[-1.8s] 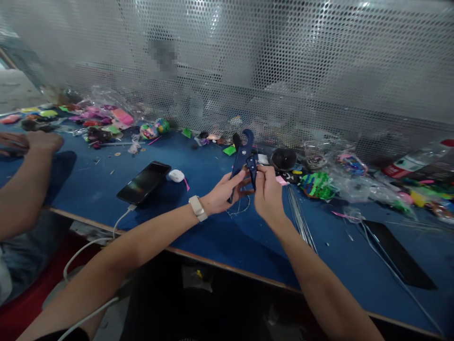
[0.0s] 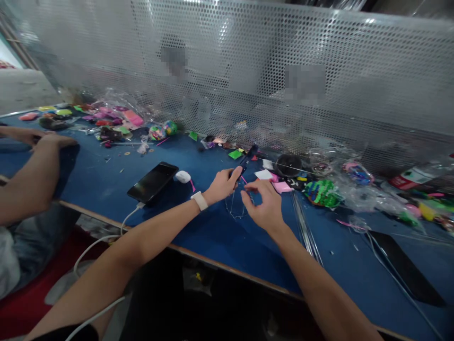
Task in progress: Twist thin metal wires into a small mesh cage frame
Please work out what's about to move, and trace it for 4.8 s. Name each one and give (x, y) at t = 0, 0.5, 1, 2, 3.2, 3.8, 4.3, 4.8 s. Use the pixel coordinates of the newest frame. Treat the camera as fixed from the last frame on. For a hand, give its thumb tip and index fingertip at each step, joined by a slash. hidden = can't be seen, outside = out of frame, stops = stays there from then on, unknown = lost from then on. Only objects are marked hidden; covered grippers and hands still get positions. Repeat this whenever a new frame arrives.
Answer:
blue-handled wire cutters: (245, 162) (243, 173) (245, 179) (241, 181) (233, 172) (193, 160) stops
thin straight metal wire: hidden (280, 183) (271, 179) (260, 179) (281, 178) (266, 183) (256, 178) (267, 178)
left hand: (242, 166)/(236, 184) (247, 174)/(237, 185) (246, 185)/(235, 181) (245, 185)/(227, 183) (233, 175)/(219, 170) (238, 178)/(239, 178) (245, 170)/(248, 171) (247, 180)/(249, 184)
right hand: (245, 188)/(246, 186) (271, 175)/(270, 174) (264, 178)/(265, 174) (257, 178)/(256, 182) (273, 174)/(273, 179) (253, 180)/(253, 182) (255, 176)/(253, 180) (255, 178)/(256, 181)

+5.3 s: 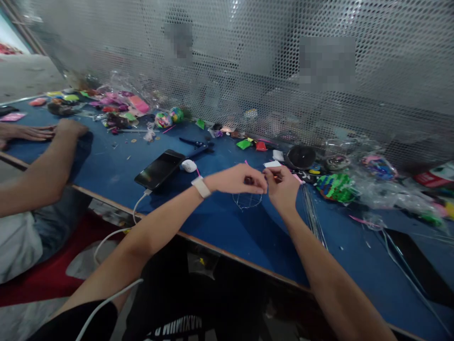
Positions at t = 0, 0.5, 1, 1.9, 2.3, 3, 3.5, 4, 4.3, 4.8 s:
round wire mesh frame: (248, 197) (248, 197) (247, 192) (256, 165) (253, 149) (238, 130) (239, 132) (242, 133) stops
thin straight metal wire: (275, 170) (274, 169) (271, 172) (293, 149) (273, 164) (267, 160) (270, 162) (266, 159) (263, 160) (261, 160)
left hand: (253, 181)/(253, 183) (248, 171)/(248, 173) (239, 172)/(238, 175) (258, 164)/(252, 165) (245, 144)/(240, 147) (239, 131)/(235, 134) (239, 132)/(235, 135) (240, 134)/(236, 137) (240, 134)/(236, 137) (243, 136)/(237, 139)
right hand: (263, 171)/(263, 173) (266, 168)/(268, 170) (266, 169)/(263, 170) (268, 165)/(269, 172) (282, 165)/(267, 170) (280, 173)/(270, 160) (287, 172)/(276, 172) (280, 170)/(272, 166) (277, 171)/(268, 166) (277, 172)/(268, 168)

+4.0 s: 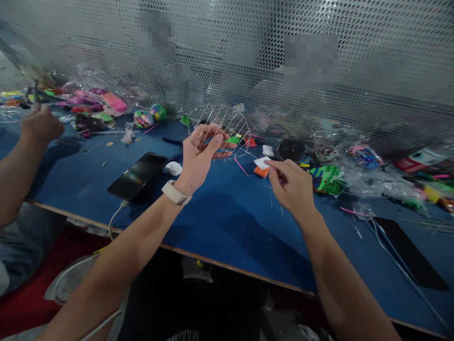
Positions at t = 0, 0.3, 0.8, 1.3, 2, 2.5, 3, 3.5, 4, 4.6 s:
round wire mesh frame: (222, 131) (222, 131) (226, 132) (228, 135) (230, 139) (231, 139) (231, 142) (228, 144) (231, 145) (232, 148)
thin straight metal wire: (255, 157) (252, 158) (251, 158) (251, 159) (250, 161) (250, 161) (250, 163) (247, 161) stops
left hand: (225, 132)/(221, 134) (225, 131)/(222, 135) (229, 133)/(222, 137) (228, 133)/(222, 137) (229, 136)/(224, 141) (230, 138)/(225, 141) (231, 141)/(227, 143) (230, 142)/(227, 145) (237, 153)/(230, 147) (239, 155)/(231, 148)
right hand: (271, 168)/(262, 164) (268, 169)/(258, 164) (268, 170)/(259, 166) (268, 170)/(258, 166) (266, 171)/(256, 170) (266, 172)/(257, 171) (264, 172)/(256, 171) (262, 174)/(254, 172) stops

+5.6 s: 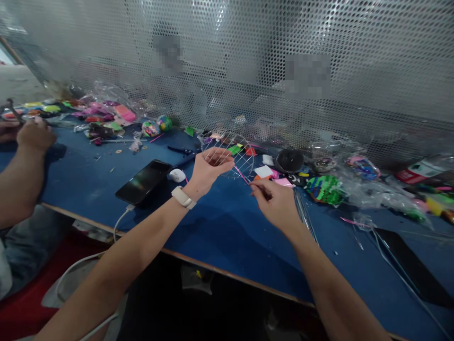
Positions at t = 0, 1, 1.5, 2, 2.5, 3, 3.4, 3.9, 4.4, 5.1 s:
round wire mesh frame: (229, 155) (230, 157) (232, 160) (233, 161) (234, 161) (234, 160) (237, 163) (246, 176) stops
thin straight metal wire: (243, 175) (243, 175) (247, 178) (248, 178) (249, 178) (250, 178) (251, 180) stops
left hand: (238, 163)/(230, 156) (237, 162)/(232, 160) (241, 170)/(237, 165) (242, 170)/(237, 165) (244, 170)/(236, 165) (244, 170)/(237, 166) (247, 174)/(239, 169) (256, 191)/(248, 184) (255, 179)/(246, 182) (259, 184)/(248, 183)
right hand: (253, 186)/(248, 188) (254, 184)/(250, 186) (256, 183)/(252, 186) (260, 181)/(256, 183) (258, 181)/(258, 181) (257, 180)/(261, 173) (255, 184)/(255, 180) (248, 187)/(252, 188) stops

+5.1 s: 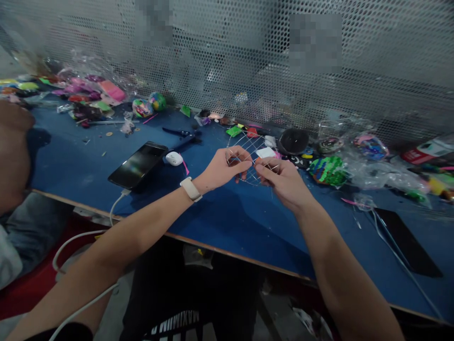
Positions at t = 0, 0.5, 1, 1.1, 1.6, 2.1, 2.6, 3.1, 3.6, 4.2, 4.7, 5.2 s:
round wire mesh frame: (251, 159) (255, 165) (259, 171) (258, 172) (257, 176) (258, 175) (259, 177) (259, 179) (254, 178) (264, 169) stops
thin straight metal wire: (255, 164) (262, 176) (264, 187) (267, 197) (267, 211) (271, 209) (269, 200) (262, 206) (240, 199) (245, 193) stops
left hand: (262, 164)/(249, 165) (267, 175)/(257, 160) (264, 179)/(257, 164) (264, 180)/(257, 164) (264, 184)/(258, 169) (264, 174)/(255, 163) (259, 178)/(255, 165) (256, 176)/(251, 157) (259, 167)/(257, 157) (263, 176)/(256, 160) (265, 179)/(256, 162) (267, 173)/(255, 162)
right hand: (252, 165)/(255, 170) (255, 169)/(259, 170) (252, 172)/(262, 149) (252, 173)/(262, 148) (251, 173)/(259, 151) (252, 173)/(262, 147) (252, 172)/(261, 150) (253, 173)/(263, 153) (254, 169)/(264, 152) (263, 158)/(278, 138) (262, 155)/(274, 143) (263, 155)/(271, 146)

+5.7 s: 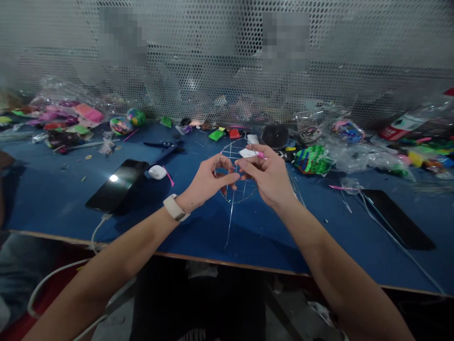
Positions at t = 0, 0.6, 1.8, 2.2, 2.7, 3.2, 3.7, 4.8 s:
round wire mesh frame: (238, 171) (235, 175) (228, 179) (229, 180) (229, 179) (229, 179) (235, 127) (233, 121)
thin straight metal wire: (232, 201) (229, 200) (225, 191) (224, 193) (226, 191) (226, 185) (230, 125) (232, 123)
left hand: (245, 175)/(230, 171) (239, 168)/(233, 171) (239, 164)/(233, 169) (238, 166)/(231, 171) (239, 162)/(234, 167) (239, 161)/(233, 166) (245, 93)/(232, 101) (236, 98)/(229, 81)
right hand: (235, 160)/(244, 148) (236, 157)/(240, 151) (236, 158)/(240, 156) (233, 160)/(238, 160) (234, 160)/(238, 159) (240, 156)/(241, 162) (235, 74)/(244, 92) (238, 86)/(242, 99)

